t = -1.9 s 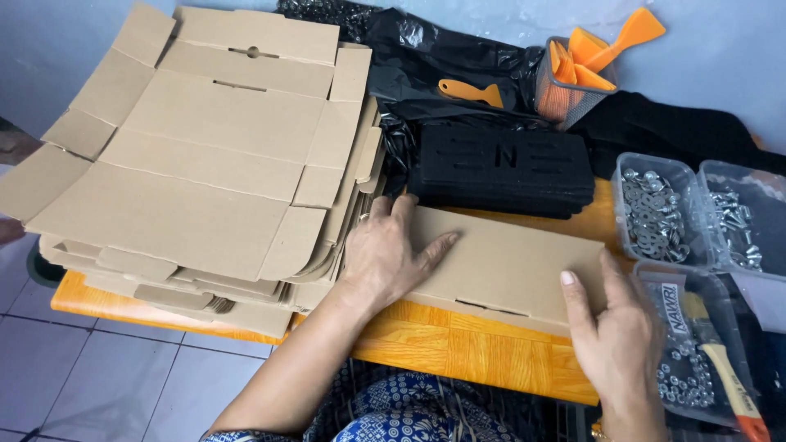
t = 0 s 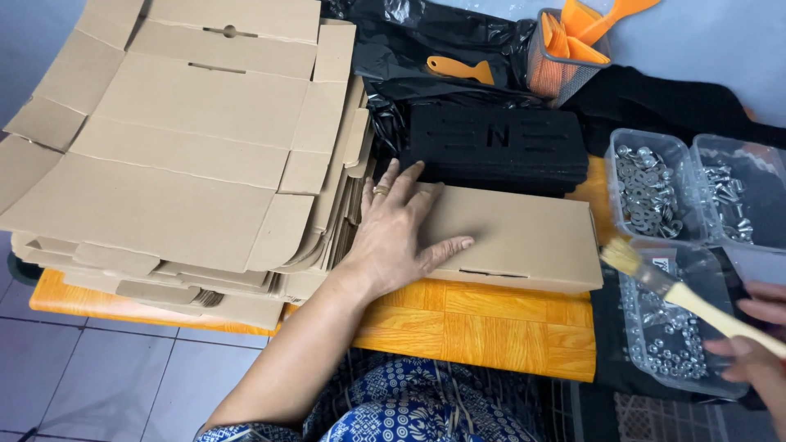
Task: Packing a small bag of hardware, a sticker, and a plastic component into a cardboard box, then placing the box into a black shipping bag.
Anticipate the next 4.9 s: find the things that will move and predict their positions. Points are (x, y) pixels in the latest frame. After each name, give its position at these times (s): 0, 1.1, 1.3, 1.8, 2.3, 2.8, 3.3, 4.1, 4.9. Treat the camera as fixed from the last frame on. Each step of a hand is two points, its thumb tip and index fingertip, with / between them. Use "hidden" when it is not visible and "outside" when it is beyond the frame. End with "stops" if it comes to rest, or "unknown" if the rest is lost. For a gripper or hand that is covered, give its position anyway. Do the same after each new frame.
paintbrush with orange-tipped handle: hidden (603, 218) (468, 266) (472, 248) (527, 276) (556, 276) (481, 249) (564, 247) (617, 293)
left hand: (466, 241)/(439, 182) (454, 221)/(439, 183) (439, 206)/(437, 180) (431, 201)/(417, 157) (443, 205)/(433, 180) (446, 209)/(435, 181) (428, 195)/(428, 171) (459, 285)/(424, 171) (441, 291)/(430, 177)

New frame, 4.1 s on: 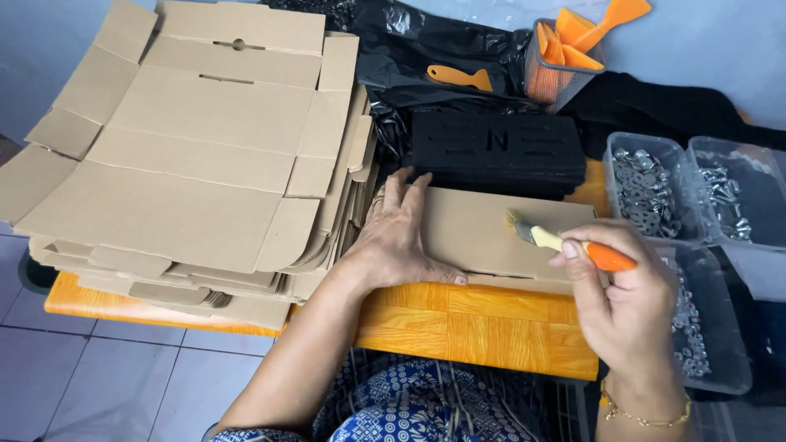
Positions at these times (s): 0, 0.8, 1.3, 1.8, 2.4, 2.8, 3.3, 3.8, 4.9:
closed brown cardboard box: (501, 238) (501, 238) (501, 228) (511, 226) (509, 231) (507, 231) (510, 228) (526, 233) (507, 229)
paintbrush with orange-tipped handle: (565, 244) (618, 289) (653, 280) (687, 282) (628, 311) (518, 295) (477, 262) (522, 201) (639, 294)
left hand: (464, 285)/(428, 176) (447, 292)/(434, 181) (446, 279)/(431, 191) (456, 243)/(433, 193) (447, 274)/(436, 197) (438, 282)/(437, 193) (440, 286)/(423, 165) (448, 272)/(464, 191) (440, 288)/(442, 193)
right hand: (587, 240)/(583, 232) (615, 278)/(618, 283) (658, 274)/(659, 276) (684, 290)/(688, 283) (644, 316)/(650, 307) (537, 309)/(540, 293) (494, 260)/(489, 245) (532, 215)/(533, 199) (663, 285)/(658, 274)

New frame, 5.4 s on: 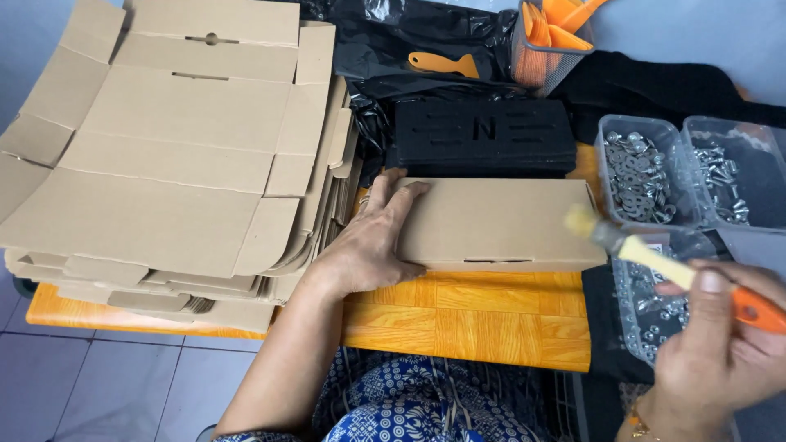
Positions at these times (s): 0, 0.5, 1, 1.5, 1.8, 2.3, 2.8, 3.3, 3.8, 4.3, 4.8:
closed brown cardboard box: (494, 223) (496, 226) (496, 226) (481, 227) (479, 227) (465, 235) stops
paintbrush with orange-tipped handle: (678, 273) (689, 303) (697, 324) stops
left hand: (419, 280)/(428, 190) (419, 278)/(428, 189) (415, 279)/(428, 189) (433, 271)/(400, 168) (443, 268)/(391, 163) (453, 264)/(393, 161) (427, 204)/(404, 163) (411, 148)/(393, 144) (378, 107)/(376, 112) (358, 78)/(350, 81) (356, 64)/(350, 67)

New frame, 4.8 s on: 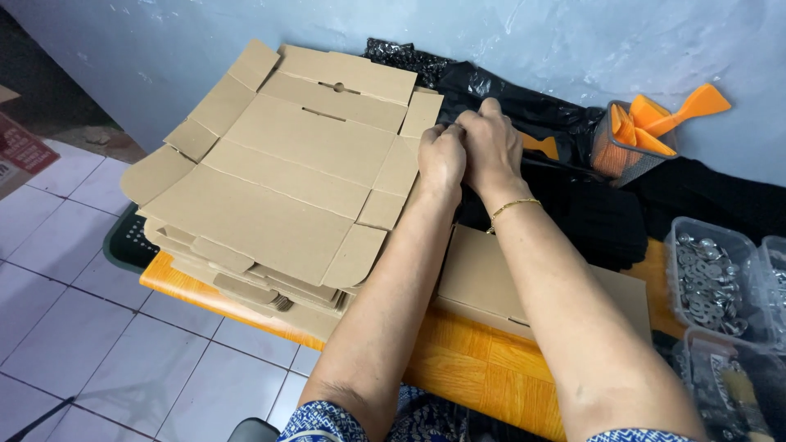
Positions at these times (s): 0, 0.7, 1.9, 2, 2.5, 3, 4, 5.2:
black plastic shipping bag: (506, 115) (480, 115) (477, 118) (471, 115) (459, 103) (550, 124) (559, 242) (616, 257)
left hand: (462, 125)/(451, 125) (461, 132)/(451, 132) (432, 105)/(438, 103) (424, 100)/(429, 100) (393, 77)/(404, 77) (436, 90)/(448, 86) (517, 150)/(509, 139) (497, 208)/(506, 207)
right hand: (462, 138)/(466, 139) (469, 122)/(477, 117) (525, 140)/(515, 134) (526, 144)/(514, 135) (514, 157)/(523, 120) (562, 121)/(563, 109) (625, 166)/(609, 158) (780, 249)/outside

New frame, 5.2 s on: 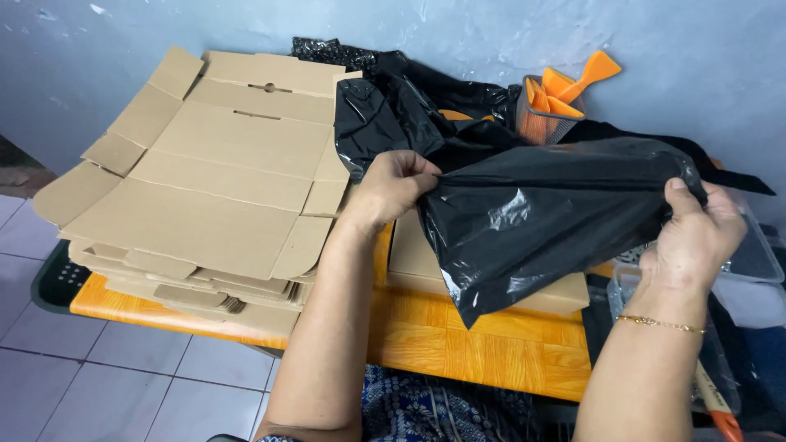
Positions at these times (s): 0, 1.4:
black plastic shipping bag: (547, 215) (507, 207)
left hand: (431, 181)/(439, 178) (385, 152)/(390, 141)
right hand: (670, 182)/(685, 176) (620, 193)/(623, 186)

